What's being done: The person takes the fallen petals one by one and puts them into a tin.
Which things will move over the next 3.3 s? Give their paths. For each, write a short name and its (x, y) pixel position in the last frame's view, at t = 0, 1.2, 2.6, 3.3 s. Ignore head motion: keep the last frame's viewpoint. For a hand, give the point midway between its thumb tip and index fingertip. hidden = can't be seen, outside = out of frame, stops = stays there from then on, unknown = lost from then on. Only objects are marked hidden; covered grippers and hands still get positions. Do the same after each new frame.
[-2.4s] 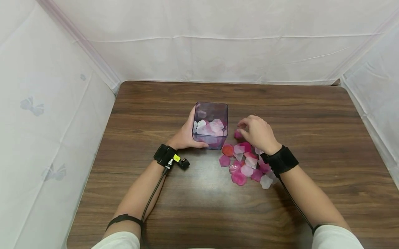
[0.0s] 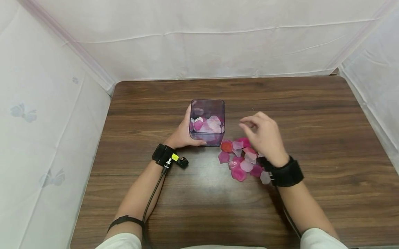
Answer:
bright pink petal: hidden (264, 128) (198, 127) (198, 127)
right hand: (236, 125) (264, 124) (246, 121) (280, 167)

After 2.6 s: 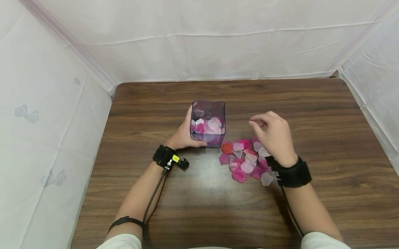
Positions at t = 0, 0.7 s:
right hand: (246, 122) (280, 168)

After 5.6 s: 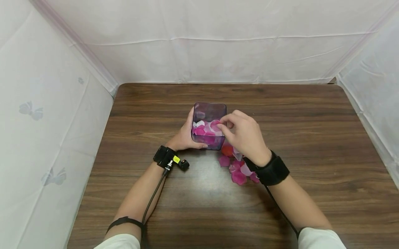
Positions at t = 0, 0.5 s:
right hand: (216, 126) (239, 129)

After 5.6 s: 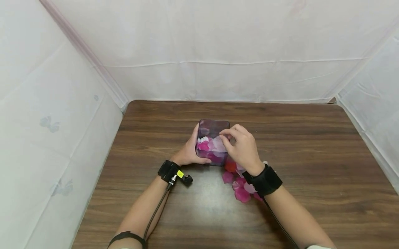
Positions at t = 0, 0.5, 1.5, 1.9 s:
hot pink petal: hidden (248, 163) (247, 158) (249, 150)
right hand: (216, 137) (242, 155) (246, 162) (249, 153)

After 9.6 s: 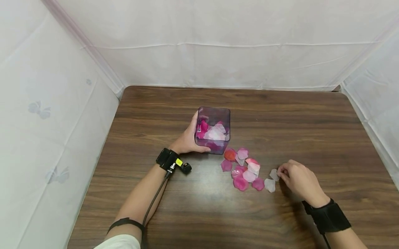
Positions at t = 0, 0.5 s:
translucent white petal: (274, 174) (259, 145)
right hand: (275, 175) (260, 146)

